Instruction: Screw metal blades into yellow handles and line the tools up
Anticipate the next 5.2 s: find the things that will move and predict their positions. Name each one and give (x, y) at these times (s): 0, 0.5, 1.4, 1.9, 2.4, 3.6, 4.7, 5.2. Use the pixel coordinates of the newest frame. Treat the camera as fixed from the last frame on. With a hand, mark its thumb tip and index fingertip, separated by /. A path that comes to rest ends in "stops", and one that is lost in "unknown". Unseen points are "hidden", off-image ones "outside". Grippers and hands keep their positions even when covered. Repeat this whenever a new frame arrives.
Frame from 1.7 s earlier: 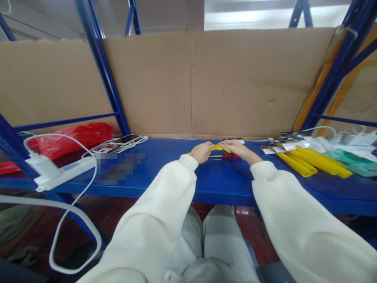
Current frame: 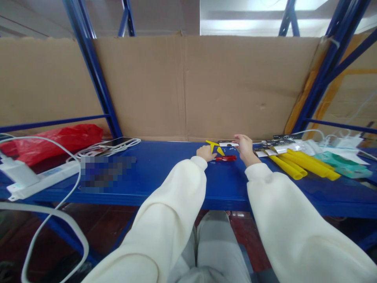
left hand: (215, 153)/(211, 149) (215, 155)/(214, 153) (215, 152)/(215, 151) (215, 152)/(216, 149) (214, 152)/(215, 149) (215, 152)/(218, 149) (197, 148)/(203, 145) (197, 148)/(203, 145)
right hand: (236, 136)/(234, 135) (235, 137)/(234, 136) (235, 137)/(233, 137) (235, 137)/(234, 137) (235, 138)/(233, 137) (234, 137)/(233, 138) (277, 144)/(278, 144) unknown

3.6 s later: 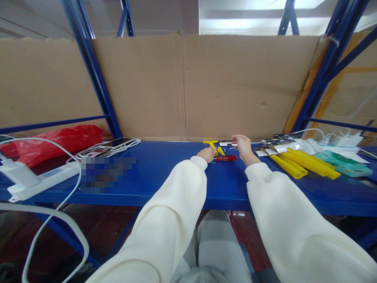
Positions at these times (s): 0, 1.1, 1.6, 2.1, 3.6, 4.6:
yellow T-shaped scraper handle: (305, 160) hidden hidden (290, 132) (212, 156) (184, 145)
black and white packaging card: hidden hidden hidden (280, 128) (200, 138) (206, 143)
left hand: (215, 152)/(218, 149) (197, 147)/(203, 144) (197, 147)/(203, 145) (199, 147)/(205, 145) (198, 138)/(199, 139) (177, 136)/(180, 136)
right hand: (234, 137)/(233, 137) (277, 143)/(278, 143) unknown

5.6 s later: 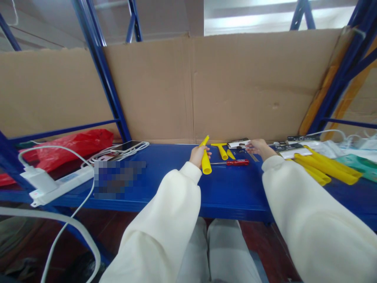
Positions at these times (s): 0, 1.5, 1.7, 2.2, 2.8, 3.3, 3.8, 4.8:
yellow T-shaped scraper handle: (206, 156) (205, 158) (204, 159) (188, 160) stops
left hand: (207, 147)/(207, 144) (207, 148)/(209, 145) (206, 148)/(208, 146) (196, 151)/(199, 150) (195, 151)/(197, 153) (196, 151)/(199, 153) stops
right hand: (244, 137)/(246, 138) (243, 141)/(244, 140) (241, 144)/(241, 144) (231, 166)/(232, 165) (237, 160)/(237, 159) stops

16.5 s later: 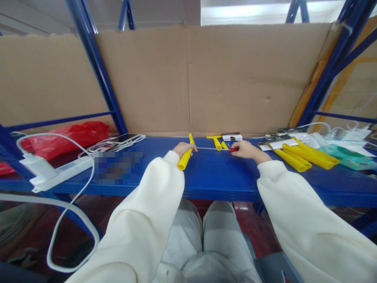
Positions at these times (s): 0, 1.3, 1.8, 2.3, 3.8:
yellow T-shaped scraper handle: (186, 155) (213, 147) (227, 146) (221, 145) (189, 152)
red-handled screwdriver: (230, 149) (232, 155) stops
left hand: (196, 149)/(197, 150) (221, 143)/(221, 141) (234, 142)/(236, 140) (230, 141)/(231, 140) (196, 143)/(196, 143)
right hand: (232, 152)/(231, 153) (233, 152)/(232, 154) (237, 148)/(235, 149) (232, 143)/(230, 141) (234, 144)/(228, 143)

